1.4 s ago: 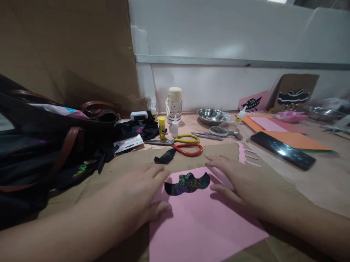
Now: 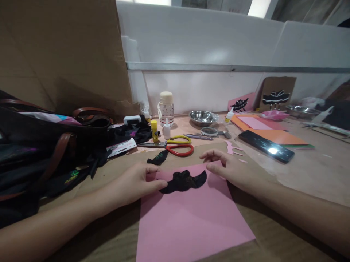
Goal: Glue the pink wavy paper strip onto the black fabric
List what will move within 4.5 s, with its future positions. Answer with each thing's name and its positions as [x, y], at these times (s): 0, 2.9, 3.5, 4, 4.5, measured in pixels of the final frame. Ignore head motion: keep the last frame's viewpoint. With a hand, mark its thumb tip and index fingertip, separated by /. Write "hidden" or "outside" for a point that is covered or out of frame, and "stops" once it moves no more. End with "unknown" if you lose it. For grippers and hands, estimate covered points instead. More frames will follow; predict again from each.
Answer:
pink paper sheet: [190, 207] [203, 189] stops
left hand: [168, 183]/[164, 187] [156, 163]/[161, 162] stops
right hand: [203, 162]/[200, 160] [214, 149]/[213, 146] [212, 151]/[213, 155] [229, 133]/[225, 132] unknown

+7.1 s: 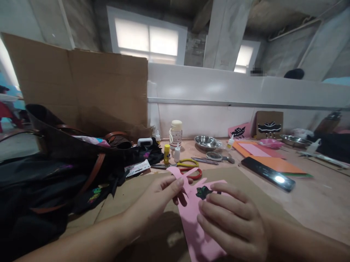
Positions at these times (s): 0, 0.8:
pink wavy paper strip: [182, 182] [186, 199]
left hand: [187, 176]/[185, 197] [189, 195]/[183, 202]
right hand: [210, 228]/[199, 227] [223, 177]/[216, 164]

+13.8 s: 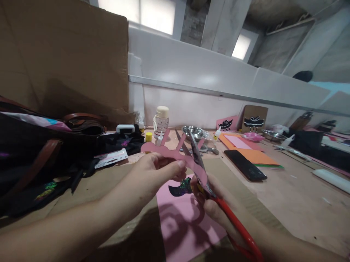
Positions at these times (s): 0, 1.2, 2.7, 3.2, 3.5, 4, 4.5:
pink wavy paper strip: [175, 154] [174, 151] [174, 149] stops
left hand: [187, 161]/[189, 171] [186, 156]/[182, 165] [186, 157]/[180, 165] [186, 157]/[181, 166] [186, 154]/[181, 164] [185, 156]/[179, 163] [184, 161]/[183, 160]

